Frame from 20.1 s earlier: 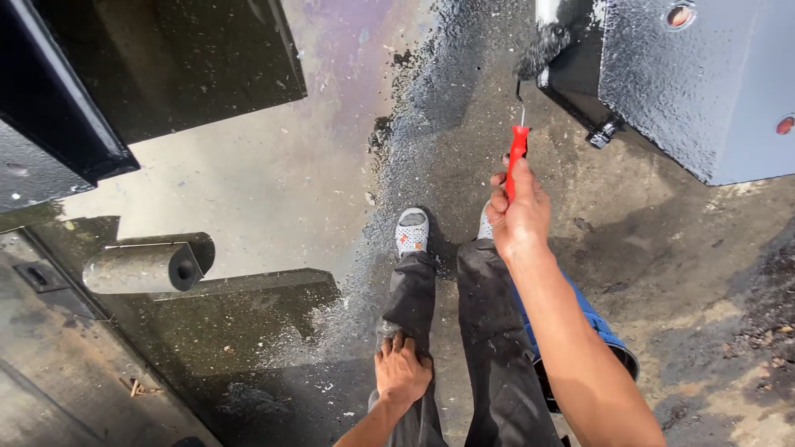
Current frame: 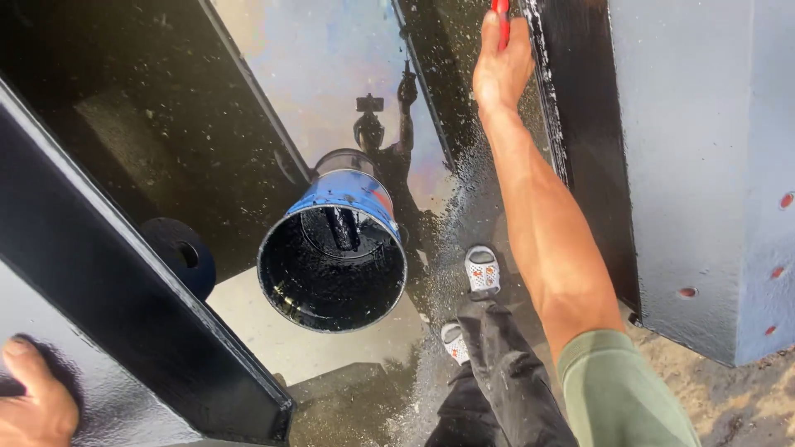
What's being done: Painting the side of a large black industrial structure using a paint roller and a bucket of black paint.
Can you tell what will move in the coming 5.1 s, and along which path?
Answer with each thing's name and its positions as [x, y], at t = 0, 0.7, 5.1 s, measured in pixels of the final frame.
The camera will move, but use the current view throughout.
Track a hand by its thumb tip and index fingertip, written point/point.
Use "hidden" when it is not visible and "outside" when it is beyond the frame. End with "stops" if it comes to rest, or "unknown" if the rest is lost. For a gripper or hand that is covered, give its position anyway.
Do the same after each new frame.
paint roller with red handle: [501, 15] outside [553, 283]
right hand: [492, 15]/[497, 40] outside/[458, 8] [576, 320]/[557, 327]

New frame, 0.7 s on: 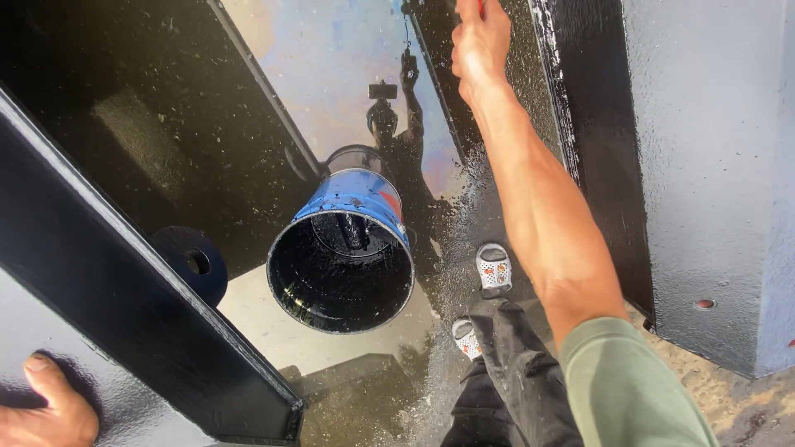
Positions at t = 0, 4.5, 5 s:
paint roller with red handle: [482, 7] [559, 292] [550, 218]
right hand: outside/[459, 17] [582, 330]/[563, 337] [550, 256]/[550, 269]

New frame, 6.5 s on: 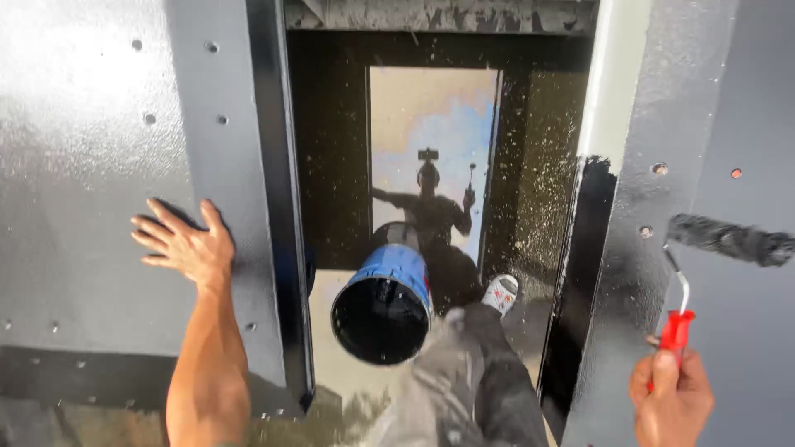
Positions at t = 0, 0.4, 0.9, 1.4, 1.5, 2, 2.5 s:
paint roller with red handle: [687, 286] outside outside outside outside outside outside
left hand: [212, 199]/[151, 197] [214, 192]/[150, 187] [180, 186]/[142, 188] outside outside outside outside
right hand: [659, 347]/[648, 342] outside/[768, 289] outside outside outside outside outside

